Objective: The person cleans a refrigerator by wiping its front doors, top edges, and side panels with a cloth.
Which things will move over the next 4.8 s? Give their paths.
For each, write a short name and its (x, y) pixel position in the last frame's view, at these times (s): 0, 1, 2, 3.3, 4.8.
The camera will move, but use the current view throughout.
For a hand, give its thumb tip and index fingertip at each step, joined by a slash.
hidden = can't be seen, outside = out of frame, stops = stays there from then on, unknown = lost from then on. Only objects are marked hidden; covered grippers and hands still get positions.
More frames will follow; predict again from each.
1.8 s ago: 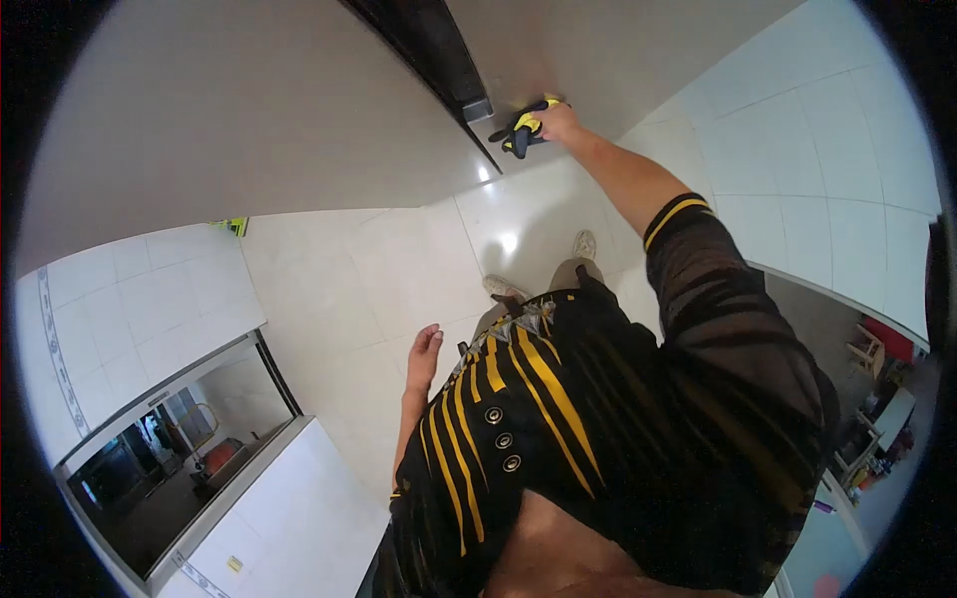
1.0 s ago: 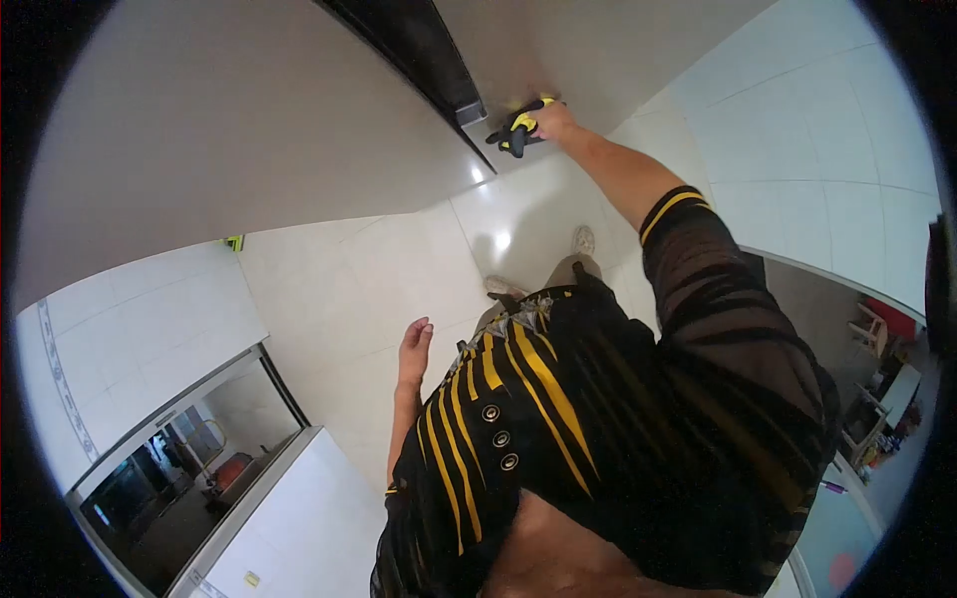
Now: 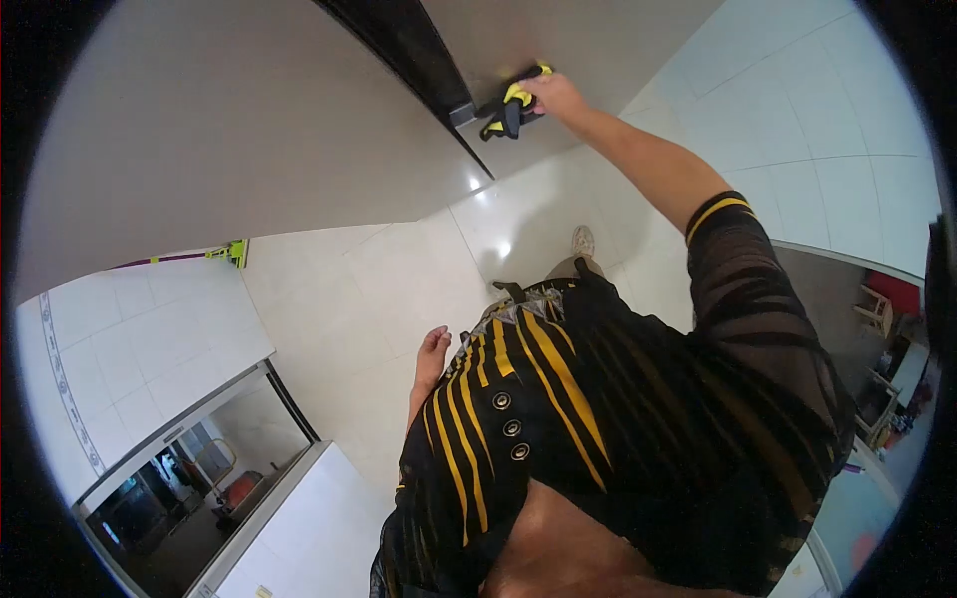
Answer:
yellow and dark gray cleaning cloth: (513, 103) (479, 76) (529, 91) (599, 78) (521, 114)
left hand: (447, 335)/(447, 330) (452, 319)/(451, 312) (450, 350)/(448, 343) (520, 281)/(513, 276) (471, 274)/(471, 267)
right hand: (519, 86)/(522, 94) (480, 52)/(482, 63) (530, 68)/(537, 78) (599, 70)/(604, 77) (526, 117)/(530, 110)

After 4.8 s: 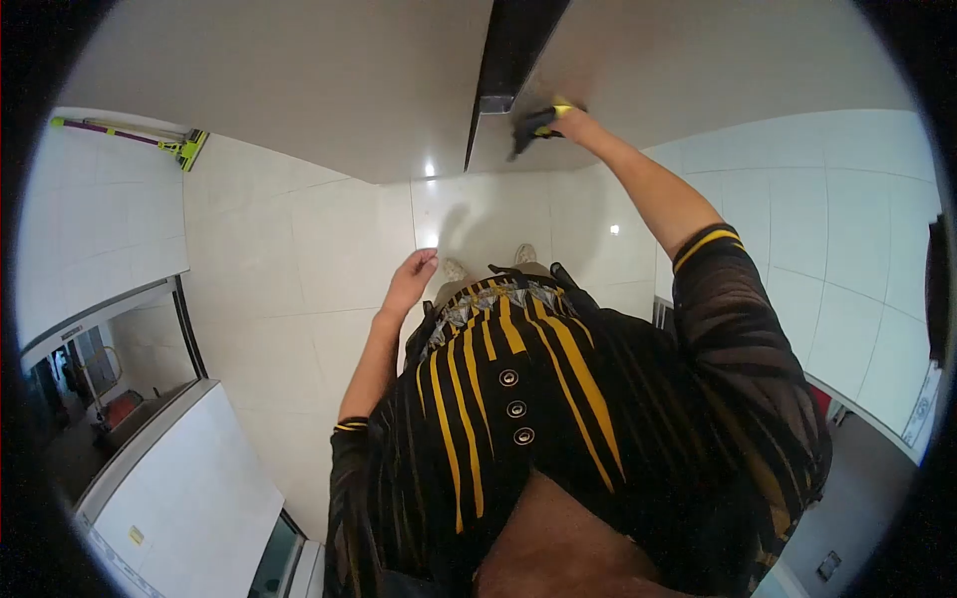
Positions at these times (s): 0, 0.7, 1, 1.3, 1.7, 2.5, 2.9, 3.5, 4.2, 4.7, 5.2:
yellow and dark gray cleaning cloth: (540, 124) (506, 144) (485, 112) (542, 130) (659, 129) (894, 114) (883, 87) hidden (822, 66) (853, 55) hidden
left hand: (435, 260)/(435, 252) (511, 146)/(497, 136) (511, 119)/(501, 100) (544, 126)/(525, 117) (647, 130)/(640, 118) (719, 125)/(720, 121) (882, 99)/(886, 96) unknown
right hand: (545, 129)/(550, 124) (612, 204)/(599, 200) (654, 216)/(647, 215) (650, 222)/(643, 222) (692, 145)/(668, 133) unknown

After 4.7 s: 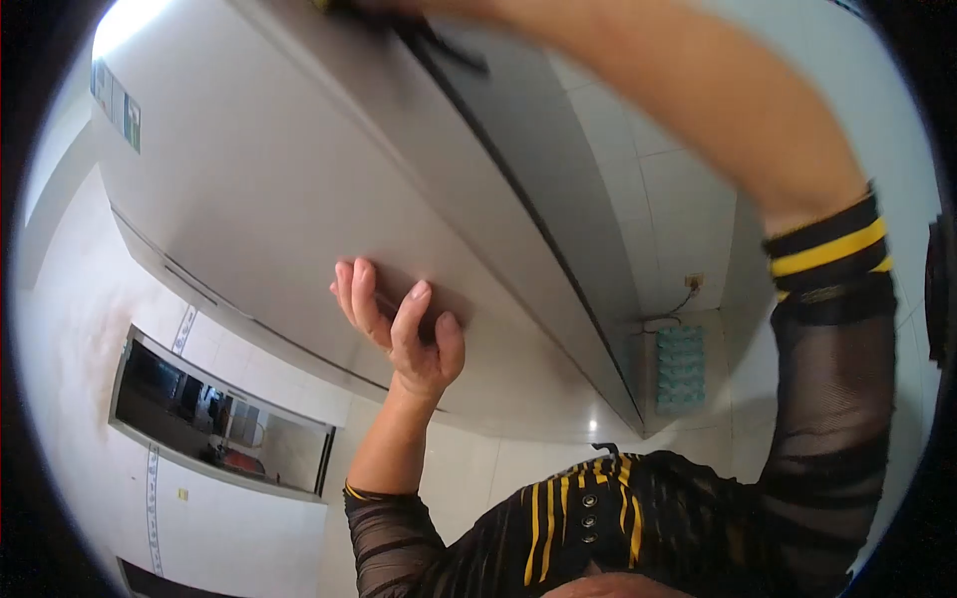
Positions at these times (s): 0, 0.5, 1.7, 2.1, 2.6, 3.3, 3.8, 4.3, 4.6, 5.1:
yellow and dark gray cleaning cloth: (570, 288) (524, 230) (618, 389) (562, 341) (609, 410) (628, 405) (621, 400) (624, 377) (590, 311) (603, 283)

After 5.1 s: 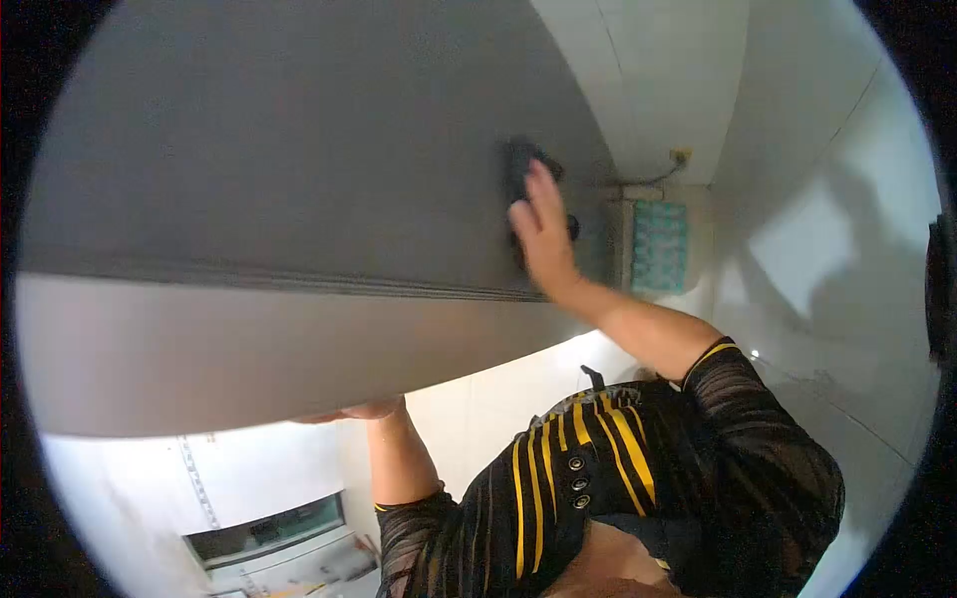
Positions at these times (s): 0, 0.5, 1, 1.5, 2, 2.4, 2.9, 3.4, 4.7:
yellow and dark gray cleaning cloth: (531, 191) hidden (588, 253) (588, 348) (501, 418) (448, 390) (413, 317) (401, 319) (392, 319)
left hand: (327, 382)/(273, 373) (330, 412)/(283, 387) (344, 383)/(287, 371) (354, 389)/(295, 385) (492, 408)/(494, 393) (430, 383)/(434, 376) (425, 315)/(405, 315) (413, 324)/(391, 319) (399, 321)/(377, 313)

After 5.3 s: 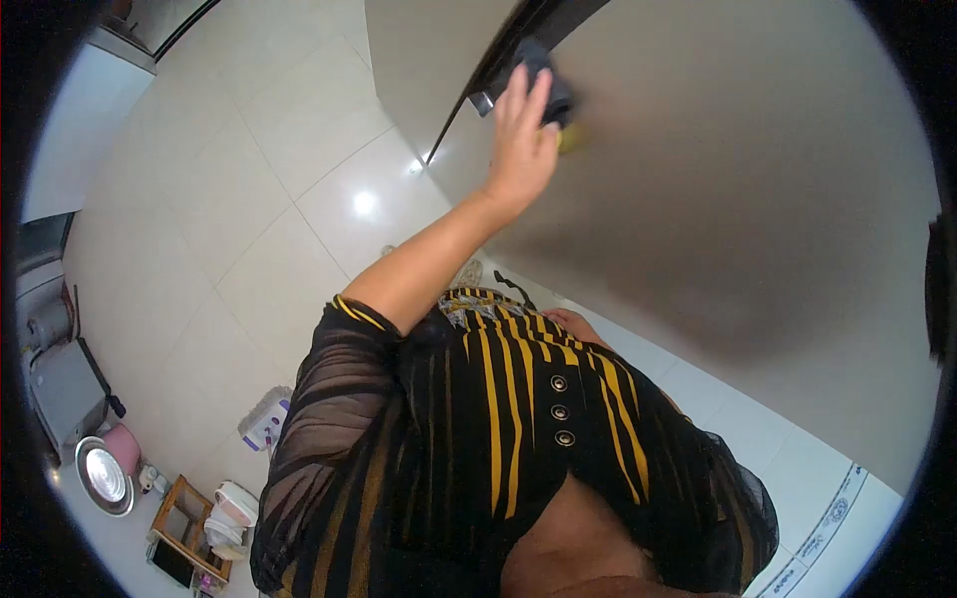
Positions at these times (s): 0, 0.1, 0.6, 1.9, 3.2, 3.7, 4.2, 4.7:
yellow and dark gray cleaning cloth: (541, 90) (554, 82) (510, 152) (427, 137) (463, 110) (482, 184) (508, 246) (457, 190)
left hand: (546, 128)/(541, 78) (557, 124)/(556, 73) (503, 145)/(496, 111) (422, 118)/(417, 99) (365, 301)/(367, 295) (391, 345)/(387, 336) (404, 329)/(397, 326) (402, 330)/(398, 327)
right hand: (550, 317)/(543, 315) (548, 321)/(542, 320) (548, 319)/(542, 318) (547, 320)/(541, 320) (475, 126)/(463, 120) (488, 189)/(480, 178) (507, 248)/(507, 243) (462, 199)/(462, 193)

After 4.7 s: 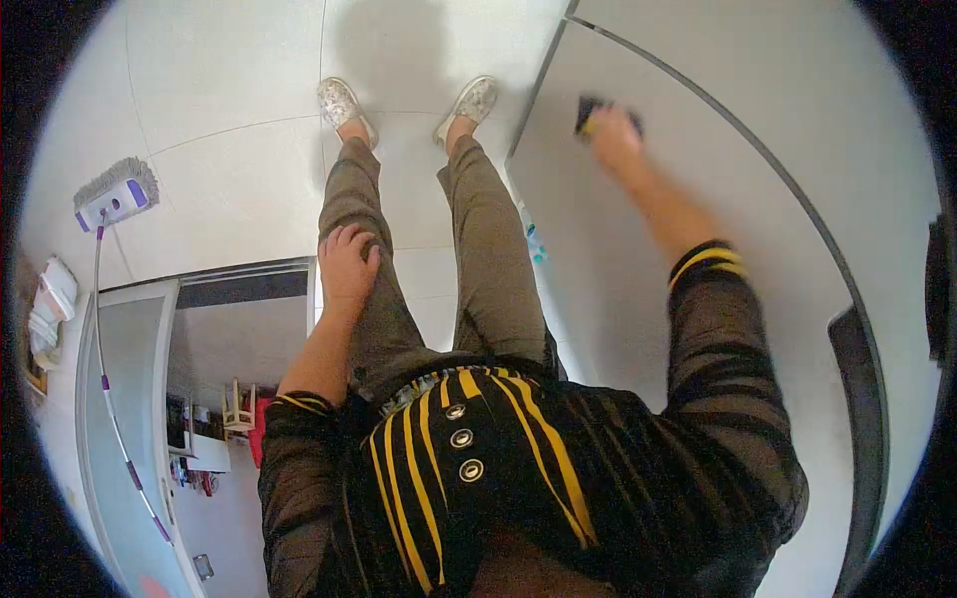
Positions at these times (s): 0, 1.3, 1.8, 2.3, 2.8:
yellow and dark gray cleaning cloth: (604, 123) (583, 31) (534, 205) (678, 76) hidden
left hand: (374, 248)/(368, 236) (363, 226)/(363, 212) (363, 225)/(364, 209) (361, 229)/(356, 218) (289, 284)/(285, 262)
right hand: (598, 139)/(603, 130) (577, 45)/(578, 37) (534, 214)/(536, 210) (680, 98)/(675, 92) unknown

